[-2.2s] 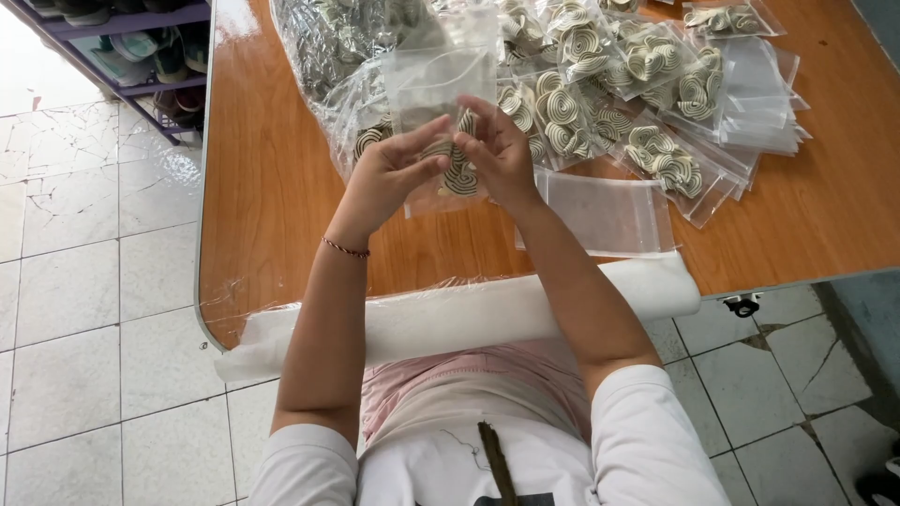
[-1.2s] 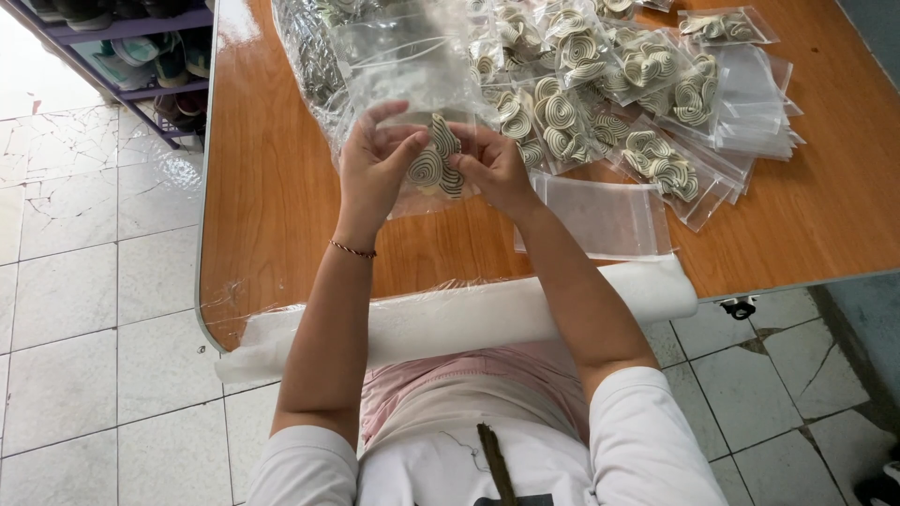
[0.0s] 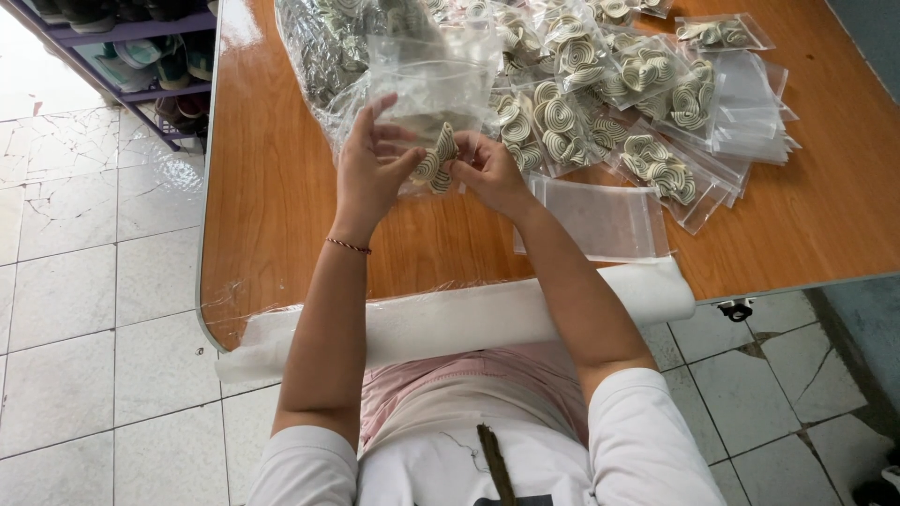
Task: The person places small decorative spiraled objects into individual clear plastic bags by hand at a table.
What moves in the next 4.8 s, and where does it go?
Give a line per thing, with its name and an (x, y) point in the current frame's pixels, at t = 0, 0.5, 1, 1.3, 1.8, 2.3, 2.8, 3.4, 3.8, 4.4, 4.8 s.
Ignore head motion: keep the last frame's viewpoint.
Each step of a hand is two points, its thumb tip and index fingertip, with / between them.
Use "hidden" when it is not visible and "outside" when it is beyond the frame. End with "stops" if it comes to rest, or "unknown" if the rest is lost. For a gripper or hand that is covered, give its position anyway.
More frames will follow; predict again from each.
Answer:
small clear zip bag with spirals: (426, 118) (419, 125) (413, 124) (428, 124) (430, 117) (427, 118) (310, 81) (341, 93) (325, 97) (323, 97) (339, 92)
left hand: (423, 152)/(398, 100) (442, 161)/(430, 123) (423, 151)/(414, 123) (425, 154)/(417, 133) (432, 159)/(436, 133) (432, 149)/(426, 132) (342, 110)/(335, 88) (351, 120)/(349, 105) (339, 119)/(336, 105) (344, 120)/(339, 108) (354, 125)/(352, 112)
right hand: (448, 163)/(440, 149) (459, 140)/(451, 140) (436, 168)/(427, 149) (431, 179)/(423, 161) (450, 153)/(439, 151) (453, 153)/(445, 148) (440, 156)/(434, 150) (399, 196)/(384, 179) (390, 157)/(400, 136) (394, 144)/(397, 146) (442, 151)/(443, 144)

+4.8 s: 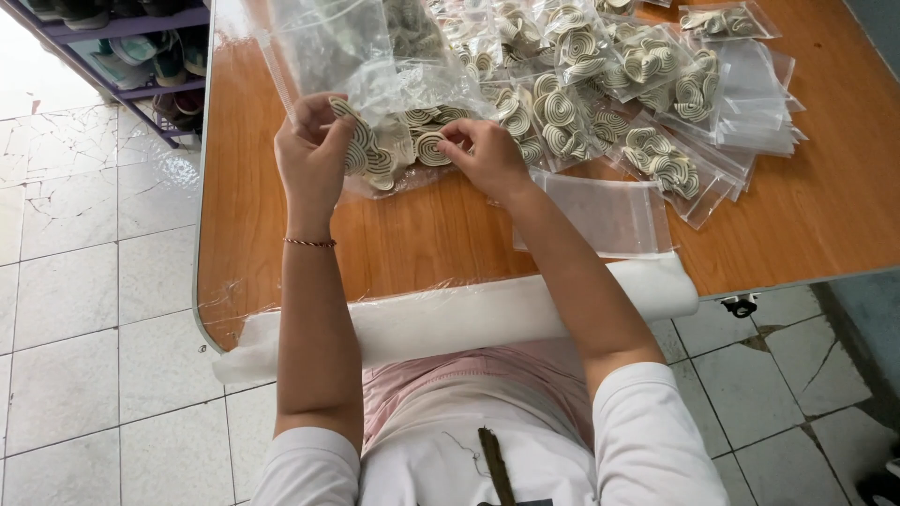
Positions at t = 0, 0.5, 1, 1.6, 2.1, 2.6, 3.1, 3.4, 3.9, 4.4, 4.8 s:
small clear zip bag with spirals: (335, 84) (410, 160) (422, 166) (421, 170) (422, 197) (421, 198) (419, 198) (419, 182) (417, 166) (414, 156) (386, 133)
striped spiral piece: (432, 148) (527, 78) (485, 126) (477, 141) (479, 152) (478, 156) (474, 176) (463, 165) (446, 163) (439, 151) (411, 126)
left hand: (351, 119)/(348, 106) (392, 180)/(399, 179) (398, 189)/(403, 183) (398, 190)/(401, 186) (417, 210)/(418, 207) (418, 209)/(419, 206) (415, 208)/(426, 196) (409, 199)/(413, 195) (400, 183)/(414, 176) (394, 174)/(401, 165) (367, 155)/(376, 148)
right hand: (441, 145)/(442, 137) (545, 84)/(542, 73) (500, 119)/(494, 98) (487, 126)/(489, 127) (492, 123)/(492, 125) (493, 122)/(488, 124) (490, 126)/(490, 127) (491, 126)/(488, 131) (498, 129)/(495, 138) (499, 134)/(511, 79) (498, 116)/(498, 107)

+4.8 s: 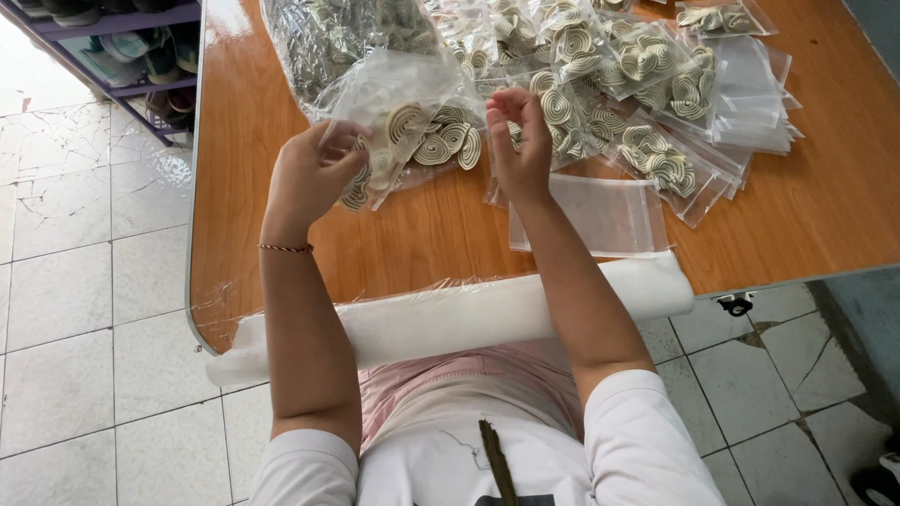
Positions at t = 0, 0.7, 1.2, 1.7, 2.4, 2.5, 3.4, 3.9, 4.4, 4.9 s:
small clear zip bag with spirals: (380, 129) (404, 156) (388, 122) (319, 96) (331, 91) (335, 90) (352, 101) (368, 106) (375, 111) (390, 132)
striped spiral piece: (405, 122) (424, 149) (406, 123) (342, 80) (355, 91) (359, 94) (371, 103) (383, 114) (387, 117) (398, 137)
striped spiral piece: hidden hidden hidden hidden hidden hidden hidden (422, 152) (432, 151) (484, 100)
striped spiral piece: hidden hidden hidden hidden hidden hidden (426, 154) (420, 203) stops
left hand: (361, 152)/(369, 145) (384, 160)/(394, 150) (371, 139)/(373, 134) (308, 105)/(319, 107) (322, 107)/(330, 109) (327, 110)/(334, 111) (338, 112)/(344, 114) (351, 122)/(358, 120) (356, 127)/(363, 127) (368, 142)/(374, 140)
right hand: (493, 112)/(492, 103) (480, 121)/(474, 128) (424, 170)/(429, 146) (409, 185)/(399, 180) (421, 169)/(414, 163) (424, 168)/(417, 158) (441, 148)/(431, 144) (431, 159)/(428, 156) (438, 153)/(422, 126) (492, 108)/(497, 96)

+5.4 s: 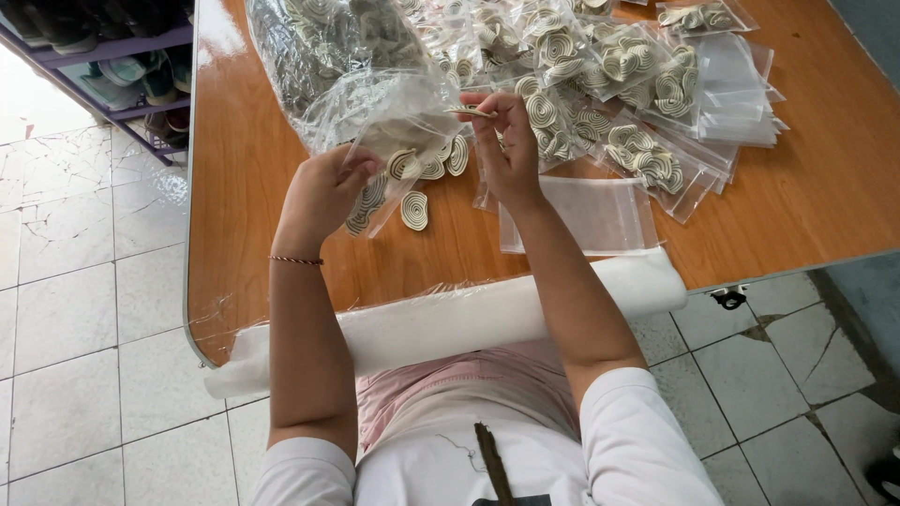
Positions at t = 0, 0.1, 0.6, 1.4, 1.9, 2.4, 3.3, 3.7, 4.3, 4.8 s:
small clear zip bag with spirals: (394, 157) (394, 158) (391, 173) (387, 179) (394, 186) (395, 188) (395, 191) (395, 193) (391, 195) (395, 189)
striped spiral piece: (401, 163) (400, 165) (401, 172) (400, 178) (405, 194) (402, 197) (396, 201) (397, 202) (399, 203) (404, 205)
striped spiral piece: (471, 111) (471, 111) (447, 131) (421, 138) (424, 147) (422, 164) (415, 173) (413, 177) (403, 166) (403, 175)
left hand: (368, 166)/(381, 173) (367, 166)/(377, 171) (373, 173)/(380, 166) (377, 176)/(386, 169) (384, 185)/(393, 179) (384, 184)/(394, 181) (383, 172)/(389, 177) (388, 173)/(394, 170) stops
right hand: (479, 118)/(478, 114) (480, 118)/(480, 115) (469, 122)/(453, 115) (446, 139)/(444, 130) (444, 142)/(440, 129) (442, 155)/(440, 151) (439, 165)/(440, 164) (436, 174)/(428, 170) (429, 174)/(421, 162) (436, 166)/(423, 164)

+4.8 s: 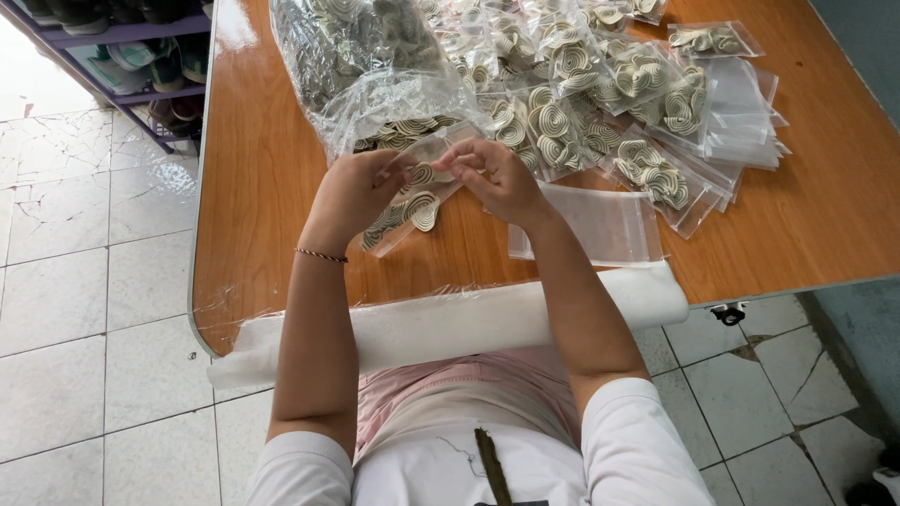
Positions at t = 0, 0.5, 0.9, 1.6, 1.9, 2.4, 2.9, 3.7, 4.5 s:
small clear zip bag with spirals: (411, 188) (421, 146) (438, 131) (433, 135) (389, 118) (377, 115) (405, 124) (413, 148) (418, 150)
striped spiral piece: (418, 204) (431, 182) (456, 165) (458, 163) (425, 141) (414, 137) hidden hidden hidden
striped spiral piece: (419, 174) (418, 151) (435, 138) (446, 131) (397, 139) (387, 137) hidden hidden hidden
striped spiral piece: (423, 215) (423, 215) (423, 215) (423, 215) (423, 215) (429, 210) (445, 195) (522, 114) (507, 126)
left hand: (401, 178)/(406, 173) (400, 153)/(413, 147) (416, 136)/(425, 117) (440, 149)/(434, 121) (399, 123)/(387, 108) (387, 118)/(372, 105) (399, 132)/(389, 122) (418, 155)/(415, 136) (423, 160)/(422, 142)
right hand: (453, 167)/(439, 165) (495, 126)/(530, 82) (480, 132)/(472, 127) (481, 129)/(469, 123) (470, 138)/(458, 135) (439, 217)/(424, 192) (450, 196)/(442, 186) (516, 115)/(524, 102) (501, 124)/(531, 121)

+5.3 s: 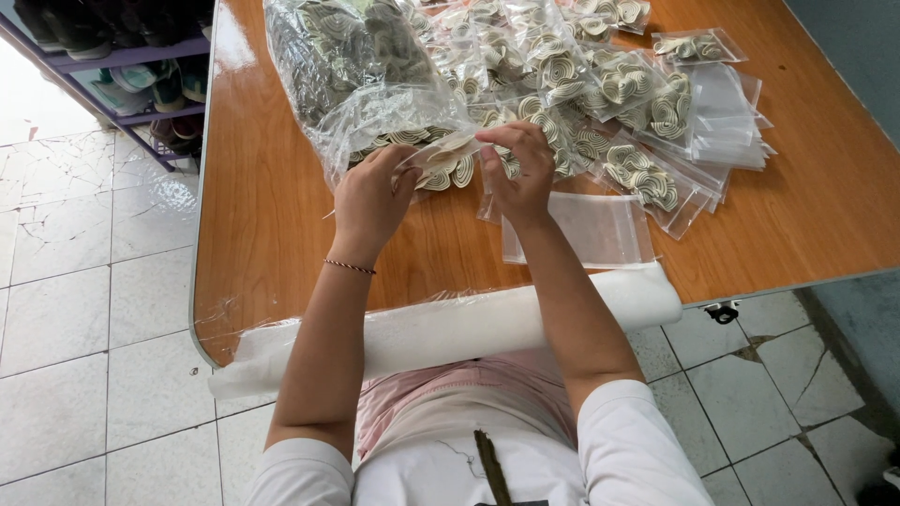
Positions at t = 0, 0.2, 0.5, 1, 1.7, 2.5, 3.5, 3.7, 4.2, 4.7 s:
small clear zip bag with spirals: (415, 162) (413, 163) (414, 162) (414, 165) (415, 163) (416, 163) (426, 152) (423, 144) (424, 140) (441, 157)
striped spiral piece: (457, 142) (451, 146) (448, 147) (443, 153) (445, 150) (441, 154) (441, 142) (433, 141) (425, 135) hidden
left hand: (418, 173)/(415, 156) (417, 171)/(415, 156) (413, 165)/(414, 156) (416, 169)/(415, 160) (416, 170)/(413, 157) (412, 168)/(408, 161) (415, 155)/(403, 134) (405, 147)/(380, 110) (404, 142)/(355, 95) (420, 152)/(404, 105)
right hand: (486, 146)/(480, 138) (476, 152)/(475, 139) (465, 156)/(476, 145) (456, 165)/(462, 152) (461, 160)/(473, 149) (463, 172)/(457, 153) (520, 137)/(586, 89) (511, 133)/(577, 87) (477, 148)/(531, 94) (495, 138)/(491, 128)

